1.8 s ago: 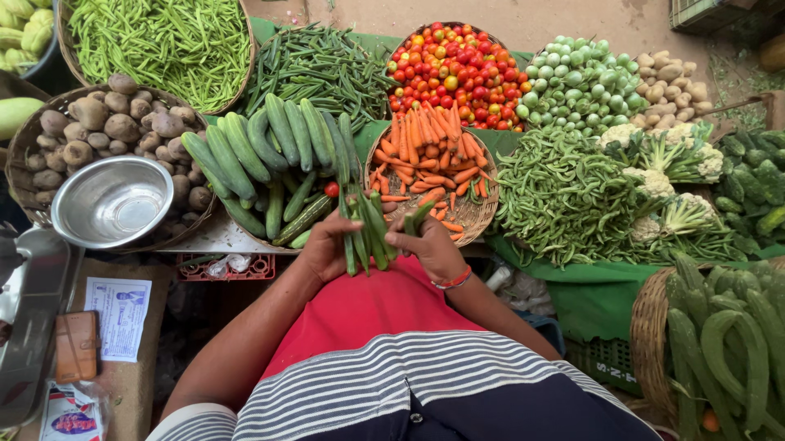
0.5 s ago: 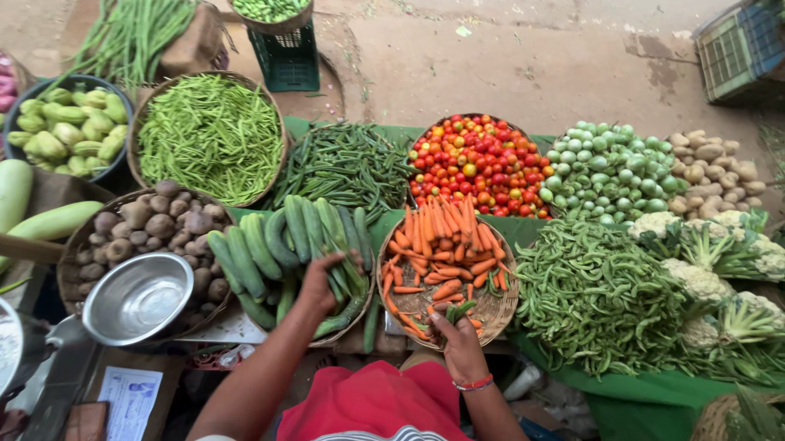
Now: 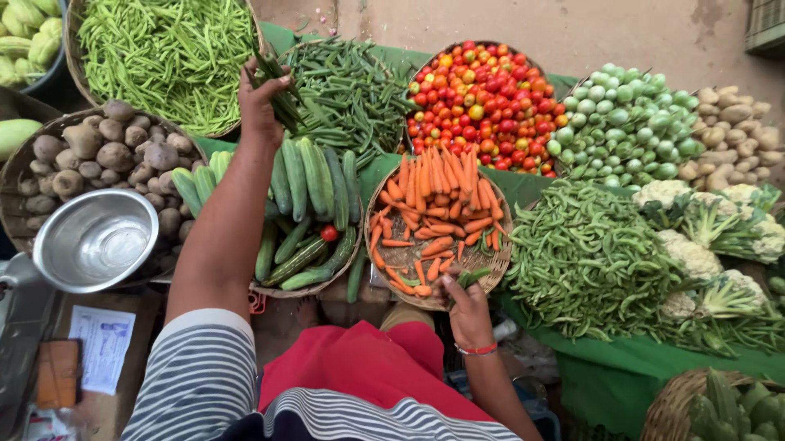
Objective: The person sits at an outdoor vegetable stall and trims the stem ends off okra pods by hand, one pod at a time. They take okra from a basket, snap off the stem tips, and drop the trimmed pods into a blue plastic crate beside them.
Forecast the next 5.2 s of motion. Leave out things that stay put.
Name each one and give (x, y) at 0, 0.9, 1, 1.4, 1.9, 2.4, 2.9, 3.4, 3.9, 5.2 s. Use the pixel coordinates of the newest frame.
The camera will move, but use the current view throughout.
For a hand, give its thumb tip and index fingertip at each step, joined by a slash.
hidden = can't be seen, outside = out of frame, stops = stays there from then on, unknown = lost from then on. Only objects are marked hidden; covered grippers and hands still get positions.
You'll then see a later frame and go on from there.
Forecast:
small handful of okra pods: (471, 278) (397, 256) (380, 262) (359, 277) (384, 335) (399, 368) (431, 414) (425, 426) stops
left hand: (286, 73)/(266, 46) (352, 268)/(359, 251) (358, 279)/(367, 264) (347, 290)/(357, 286) (372, 351)/(383, 342) (399, 367)/(412, 361) (432, 416)/(444, 409) (426, 426)/(436, 419) (431, 421)/(440, 413) (435, 427)/(445, 419)
right hand: (449, 279)/(447, 273) (396, 273)/(394, 252) (378, 275)/(376, 254) (363, 300)/(365, 282) (385, 353)/(393, 337) (450, 429)/(452, 417) outside outside outside outside

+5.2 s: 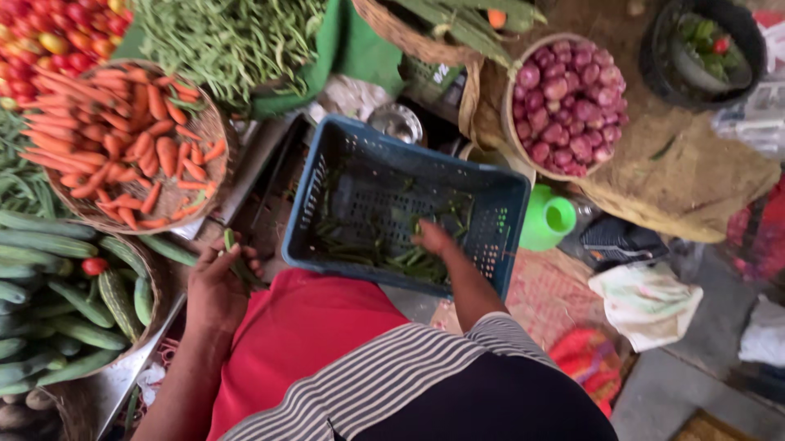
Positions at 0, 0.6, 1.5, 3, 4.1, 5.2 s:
small handful of okra pods: (234, 254) (280, 217) hidden hidden hidden hidden
bunch of green okra pods: (413, 254) (359, 206) (344, 205) (364, 194) (323, 222) (122, 238)
left hand: (233, 248)/(236, 236) (300, 221)/(294, 216) (343, 247)/(340, 218) (352, 231)/(359, 205) (334, 231)/(335, 202) (152, 253)/(132, 204)
right hand: (401, 237)/(405, 219) (373, 187)/(365, 178) (352, 191)/(348, 177) (377, 184)/(378, 165) (344, 212)/(336, 201) (178, 243)/(110, 236)

